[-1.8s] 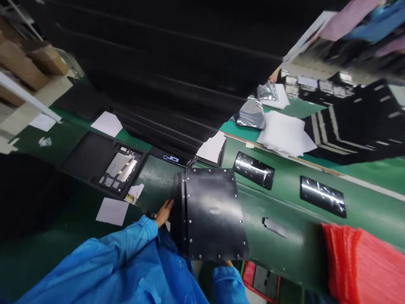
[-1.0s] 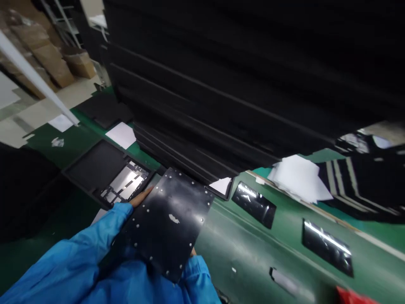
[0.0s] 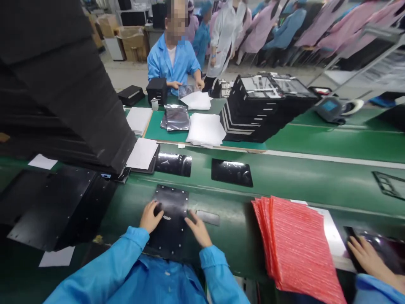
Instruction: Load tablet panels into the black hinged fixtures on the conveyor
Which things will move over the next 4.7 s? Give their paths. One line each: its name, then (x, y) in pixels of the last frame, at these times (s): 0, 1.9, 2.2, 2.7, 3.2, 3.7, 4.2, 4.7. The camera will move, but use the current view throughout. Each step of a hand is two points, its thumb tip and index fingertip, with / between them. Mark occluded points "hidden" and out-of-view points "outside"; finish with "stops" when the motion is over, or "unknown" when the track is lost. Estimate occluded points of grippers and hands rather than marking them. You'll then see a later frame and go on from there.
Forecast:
black hinged fixture: (168, 220) (152, 210) (152, 210) (152, 210) (152, 210) (151, 210) (152, 216) (153, 212)
glossy black tablet panel: (173, 164) hidden hidden hidden hidden (171, 218) stops
thin black tablet frame: hidden outside (11, 186) (21, 190) stops
left hand: (165, 210)/(162, 204) outside (2, 196)/(4, 193) (28, 201)/(28, 203) (117, 251)/(124, 247) (127, 238)/(133, 227) (157, 215)/(156, 197) (164, 231)/(169, 221)

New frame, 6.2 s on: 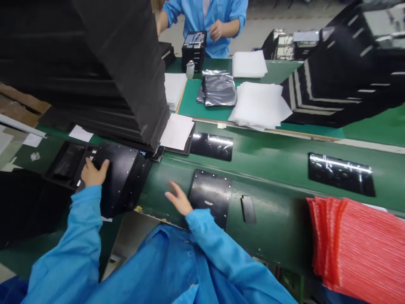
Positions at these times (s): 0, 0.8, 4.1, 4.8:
black hinged fixture: (113, 176) (209, 204) (189, 193) (188, 191)
glossy black tablet panel: (212, 146) (212, 146) (208, 204) (207, 199)
left hand: (105, 161)/(86, 155) (216, 216)/(210, 197) (185, 225)/(184, 202) (185, 214)/(184, 199)
right hand: (176, 194)/(178, 184) (238, 206)/(249, 202) (224, 189)/(221, 188) (210, 227)/(219, 221)

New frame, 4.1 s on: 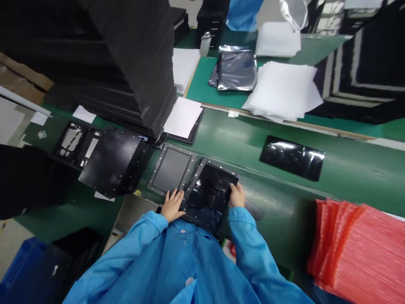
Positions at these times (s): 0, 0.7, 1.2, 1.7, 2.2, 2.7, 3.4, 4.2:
black hinged fixture: (191, 183) (190, 181) (192, 187) (193, 186) (189, 183) (198, 194) (213, 199) (205, 188)
black hinged fixture: (109, 160) (109, 160) (109, 160) (109, 160) (109, 160) (109, 160) (109, 160) (117, 165)
glossy black tablet panel: (209, 196) (209, 191) (210, 197) (210, 197) (210, 192) (226, 182) hidden hidden
left hand: (184, 213)/(185, 192) (185, 203)/(186, 189) (205, 162)/(204, 156) (194, 222)/(201, 222) (169, 166)/(161, 159) (207, 228)/(208, 224) (186, 218)/(184, 202) (110, 158)/(98, 152)
right hand: (228, 183)/(226, 182) (209, 219)/(219, 213) (233, 175)/(232, 172) (224, 178)/(216, 172) (223, 191)/(235, 187) (216, 194)/(213, 191) (234, 174)/(235, 169) (154, 171)/(157, 164)

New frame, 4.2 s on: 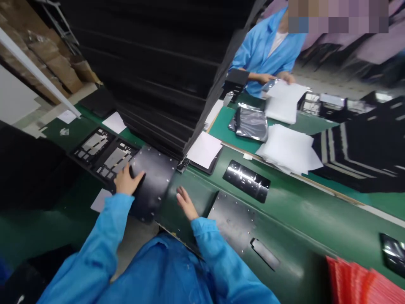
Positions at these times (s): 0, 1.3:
black hinged fixture: (149, 180) (240, 230)
small flat dark pry tool: (265, 253) (254, 243)
left hand: (141, 171)/(129, 162) (247, 261)/(240, 225)
right hand: (181, 192)/(180, 185) (259, 253)/(253, 239)

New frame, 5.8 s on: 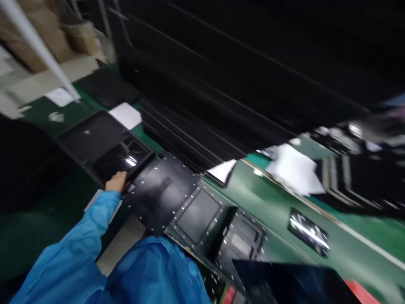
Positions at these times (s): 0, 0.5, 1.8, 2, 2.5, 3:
black hinged fixture: (219, 232) (219, 232) (215, 244) (215, 236) (216, 231) (225, 236)
glossy black tablet panel: hidden (240, 251) (241, 260) (240, 251) (239, 248) (246, 248)
black foam tray: (104, 148) (109, 151) (114, 152) stops
left hand: (129, 182)/(126, 177) (121, 186)/(116, 182) (238, 211)/(236, 204) (239, 223)/(233, 210) (230, 284)/(232, 285) (203, 211)/(193, 201)

